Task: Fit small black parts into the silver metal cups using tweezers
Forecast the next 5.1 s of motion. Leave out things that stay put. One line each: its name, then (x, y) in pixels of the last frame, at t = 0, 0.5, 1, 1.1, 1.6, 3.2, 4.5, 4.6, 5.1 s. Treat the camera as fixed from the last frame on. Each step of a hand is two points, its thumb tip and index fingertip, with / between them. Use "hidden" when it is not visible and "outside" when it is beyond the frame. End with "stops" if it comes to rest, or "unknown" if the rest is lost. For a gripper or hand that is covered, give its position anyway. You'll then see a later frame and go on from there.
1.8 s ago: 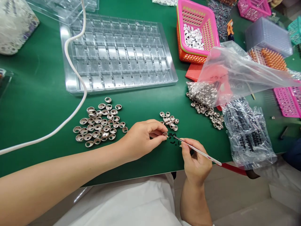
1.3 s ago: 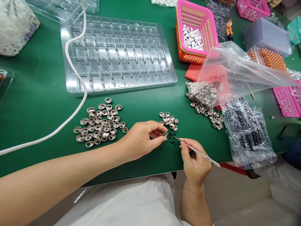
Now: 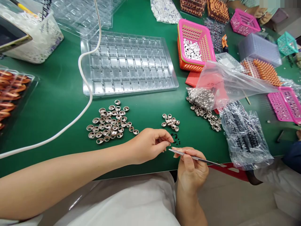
metal tweezers: (195, 158) (193, 154) (209, 169) (207, 172) (199, 172) (215, 182) (182, 184) (182, 185) (182, 189)
silver metal cup: (168, 144) (171, 145) (172, 144) (172, 144) (172, 144) (173, 146) (173, 156) stops
left hand: (168, 144)/(172, 146) (171, 149)/(177, 145) (173, 148)/(176, 144) (173, 148)/(176, 144) (174, 148)/(176, 143) (174, 150)/(176, 146) (174, 158)/(177, 158) (174, 159)/(178, 158) (173, 160)/(177, 160)
right hand: (185, 154)/(187, 154) (187, 150)/(185, 149) (192, 158)/(197, 157) (190, 160)/(194, 158) (182, 159)/(186, 157) (201, 161)/(196, 157) (180, 166)/(173, 161) (180, 167)/(173, 161) (181, 170)/(173, 163)

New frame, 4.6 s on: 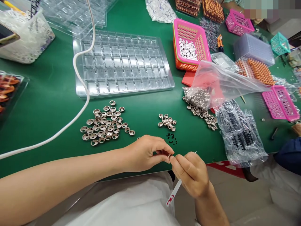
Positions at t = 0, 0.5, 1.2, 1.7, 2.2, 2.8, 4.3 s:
metal tweezers: (178, 185) (179, 188) (180, 186) (178, 188) (183, 192) (179, 190) (185, 196)
silver metal cup: (169, 156) (169, 159) (171, 160) stops
left hand: (170, 158)/(174, 158) (169, 160)/(173, 160) (172, 164)/(175, 160) (168, 163)/(173, 163) (171, 166)/(174, 166) (170, 165)/(174, 166) (173, 168)/(175, 162)
right hand: (177, 167)/(169, 161) (177, 170)/(169, 163) (175, 167)/(172, 165) (176, 170)/(169, 166) (177, 171)/(171, 169) (177, 173)/(170, 167) (178, 168)/(174, 167)

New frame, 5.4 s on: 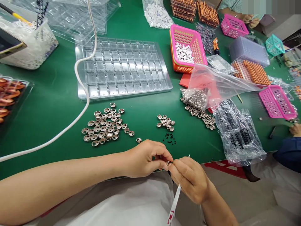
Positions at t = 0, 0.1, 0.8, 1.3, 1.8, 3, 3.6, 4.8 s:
metal tweezers: (178, 193) (178, 194) (209, 180) (207, 176) (206, 162) (193, 153) (195, 151) (187, 155)
silver metal cup: (168, 163) (168, 163) (171, 158) (170, 156) hidden hidden hidden hidden
left hand: (168, 165)/(172, 165) (167, 164)/(172, 165) (175, 165)/(172, 158) (171, 161)/(171, 157) (141, 140)/(139, 142) (158, 140)/(162, 139) (158, 139)/(161, 138) (158, 137)/(161, 137)
right hand: (176, 175)/(167, 167) (175, 173)/(166, 167) (185, 160)/(185, 160) (192, 161)/(187, 159) (216, 162)/(194, 149) (182, 149)/(183, 145) (183, 145)/(184, 141) (175, 153)/(176, 150)

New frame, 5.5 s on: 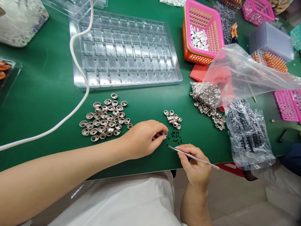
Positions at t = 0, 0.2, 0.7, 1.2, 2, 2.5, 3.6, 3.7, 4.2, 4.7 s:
metal tweezers: (194, 158) (199, 156) (206, 153) (204, 151) (203, 152) (202, 152) (201, 156) (200, 156) (197, 156) (197, 154)
silver metal cup: (165, 134) (165, 140) hidden hidden hidden hidden hidden hidden (166, 138) (166, 137)
left hand: (164, 135)/(166, 135) (164, 142)/(167, 142) (165, 149)/(168, 154) (166, 151)/(168, 154) (167, 155)/(168, 156) (167, 154)/(167, 157) (166, 154)/(168, 156) (166, 150)/(169, 152) (165, 140)/(168, 140) (165, 139)/(168, 139)
right hand: (180, 153)/(181, 152) (186, 151)/(187, 149) (194, 145)/(195, 144) (192, 144)/(191, 143) (190, 145)/(190, 145) (189, 146)/(188, 145) (188, 149)/(189, 147) (187, 150)/(189, 147) (184, 150)/(185, 148) (185, 149)/(186, 147)

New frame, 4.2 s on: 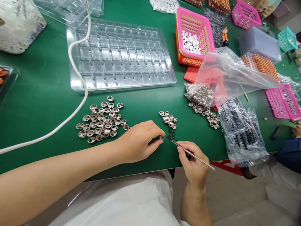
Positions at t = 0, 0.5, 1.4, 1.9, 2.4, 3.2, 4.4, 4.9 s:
metal tweezers: (192, 154) (192, 152) (192, 153) (192, 153) (191, 166) (190, 169) (207, 182) (179, 187)
silver metal cup: (162, 137) (162, 137) (162, 136) (162, 136) (164, 142) (164, 144) (166, 147) (167, 158)
left hand: (161, 139)/(164, 140) (161, 138)/(164, 139) (160, 138)/(164, 138) (160, 139)/(164, 137) (163, 145)/(168, 143) (164, 145)/(168, 144) (165, 149)/(169, 148) (168, 159)/(171, 160)
right hand: (180, 149)/(181, 147) (181, 148)/(181, 145) (180, 147)/(179, 146) (180, 147)/(180, 146) (176, 156)/(177, 156) (174, 156)/(175, 156) (194, 162)/(187, 157) (173, 164)/(168, 161)

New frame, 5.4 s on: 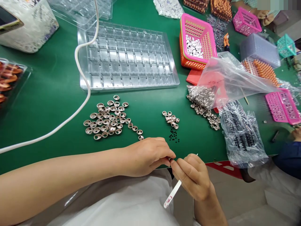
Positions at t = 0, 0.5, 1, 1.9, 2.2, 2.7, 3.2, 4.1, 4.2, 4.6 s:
metal tweezers: (178, 186) (178, 193) (178, 188) (179, 195) (179, 193) (175, 183) (185, 189) (178, 191) (178, 192) (179, 196)
silver metal cup: (170, 160) (171, 164) (171, 162) (171, 165) (171, 164) (173, 159) (174, 160) (173, 165) stops
left hand: (171, 161)/(175, 163) (172, 164)/(176, 168) (172, 162)/(176, 164) (171, 163)/(177, 169) (169, 162)/(176, 168) (173, 160)/(176, 161) (175, 165)/(176, 162) (175, 168)/(178, 169) (174, 168)/(178, 169) (174, 167)/(179, 171)
right hand: (178, 170)/(170, 166) (183, 178)/(169, 167) (183, 176)/(171, 166) (185, 183)/(169, 174) (182, 177)/(171, 170) (179, 170)/(170, 163) (179, 163)/(181, 163) (187, 180)/(172, 169) (187, 183)/(172, 170) (187, 185)/(171, 171)

